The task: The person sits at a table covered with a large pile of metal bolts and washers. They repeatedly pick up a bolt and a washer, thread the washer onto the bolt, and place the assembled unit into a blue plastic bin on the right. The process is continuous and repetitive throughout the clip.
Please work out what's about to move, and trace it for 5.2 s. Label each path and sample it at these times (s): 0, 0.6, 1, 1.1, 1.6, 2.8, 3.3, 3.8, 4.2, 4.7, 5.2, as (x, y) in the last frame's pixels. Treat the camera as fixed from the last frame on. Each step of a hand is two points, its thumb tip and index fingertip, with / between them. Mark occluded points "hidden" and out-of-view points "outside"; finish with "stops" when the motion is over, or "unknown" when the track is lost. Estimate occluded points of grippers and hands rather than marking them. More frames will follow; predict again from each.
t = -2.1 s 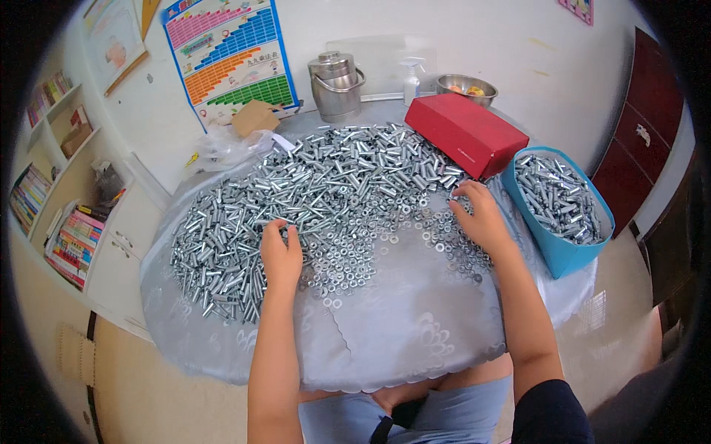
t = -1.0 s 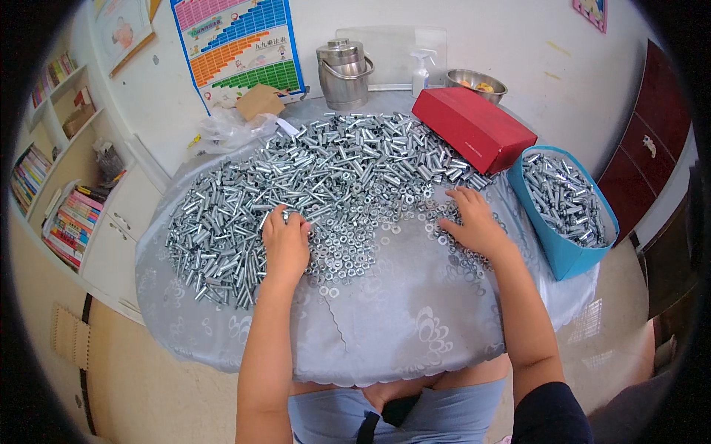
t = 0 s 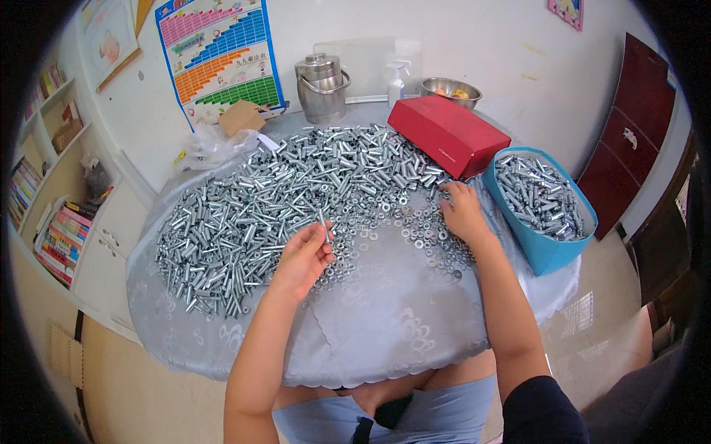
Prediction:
silver threaded bolt: (324, 226) (333, 234) (343, 239) (338, 239) (340, 240) (340, 243) hidden hidden hidden hidden (350, 251)
silver metal sleeve tube: hidden hidden (449, 190) (446, 189) (364, 236) (365, 245) (367, 240) (362, 250) (375, 233) (370, 244) (375, 250)
left hand: (320, 228)/(329, 225) (336, 238)/(339, 236) (344, 242)/(345, 238) (342, 240)/(341, 236) (347, 239)/(343, 231) (353, 242)/(350, 235) (361, 247)/(358, 246) (364, 244)/(360, 236) (364, 242)/(366, 230) (364, 246)/(363, 235) (369, 253)/(366, 242)
right hand: (447, 204)/(444, 188) (449, 196)/(448, 188) (453, 195)/(451, 188) (449, 196)/(445, 187) (382, 237)/(377, 227) (387, 233)/(383, 228) (389, 226)/(385, 222) (391, 227)/(384, 224) (403, 215)/(396, 210) (392, 228)/(388, 225) (395, 242)/(393, 236)

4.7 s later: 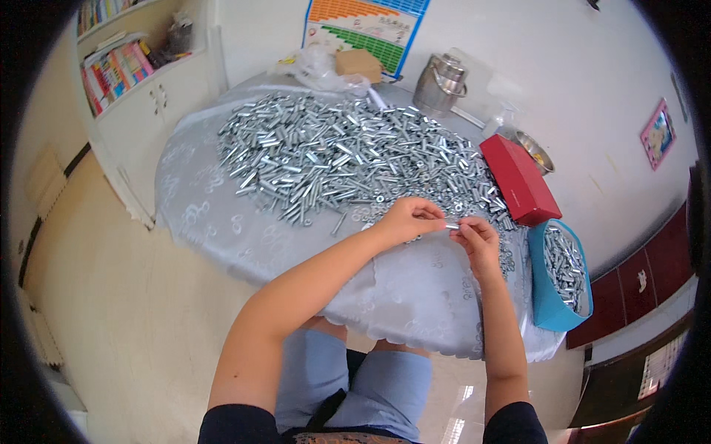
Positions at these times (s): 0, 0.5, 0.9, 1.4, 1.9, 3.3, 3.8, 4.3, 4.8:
silver metal sleeve tube: (452, 226) (455, 233) (454, 232) (455, 229) (451, 234) (415, 276) (415, 276) (419, 252) (426, 242)
left hand: (444, 225)/(443, 218) (443, 233)/(441, 225) (439, 226)/(440, 221) (439, 224)/(442, 224) (440, 222)/(446, 227) (439, 231)/(440, 232) (438, 230)/(439, 234) (428, 209)/(432, 217) (435, 211)/(435, 220)
right hand: (465, 226)/(462, 221) (464, 237)/(462, 232) (460, 235)/(457, 228) (458, 235)/(457, 227) (452, 237)/(455, 226) (446, 252)/(447, 242) (405, 296)/(427, 284) (420, 269)/(426, 268) (432, 244)/(426, 242)

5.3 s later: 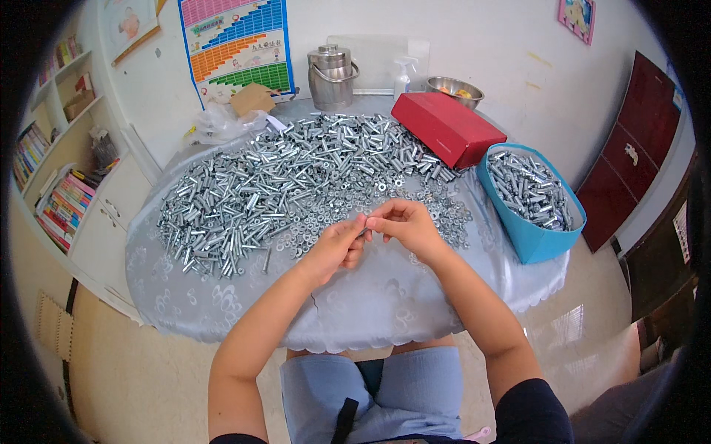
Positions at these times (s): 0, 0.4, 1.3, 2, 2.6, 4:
silver threaded bolt: hidden (338, 223) (338, 221) (338, 220) (338, 220) (360, 232)
flat metal washer: hidden hidden hidden (429, 212) (417, 220) (406, 222)
left hand: (360, 214)/(362, 240) (341, 209)/(342, 230) (339, 208)/(341, 228) unknown
right hand: (372, 221)/(373, 221) (412, 199)/(413, 190) (428, 248)/(418, 232) (417, 224)/(417, 218) (416, 230)/(411, 223) (412, 223)/(401, 218)

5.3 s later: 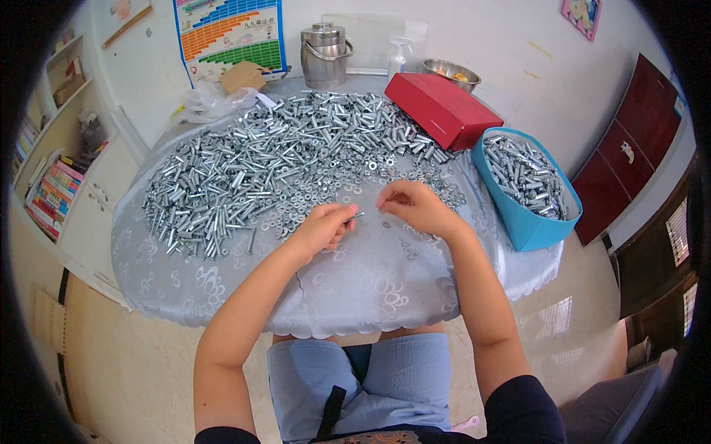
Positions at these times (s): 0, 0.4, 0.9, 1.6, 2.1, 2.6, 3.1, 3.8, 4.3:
flat metal washer: (382, 208) (369, 212) (364, 214) hidden hidden hidden (352, 215) hidden hidden
left hand: (355, 208)/(349, 227) (362, 210)/(359, 229) (359, 209)/(356, 230) (360, 207)/(351, 226) (363, 211)/(352, 228) (358, 203)/(351, 222) (348, 193)/(345, 223) (355, 202)/(347, 221) (360, 206)/(350, 224)
right hand: (387, 209)/(383, 206) (378, 211)/(374, 206) (373, 215)/(371, 207) (369, 214)/(365, 204) (368, 217)/(364, 206) (364, 211)/(363, 202) (363, 218)/(360, 208) stops

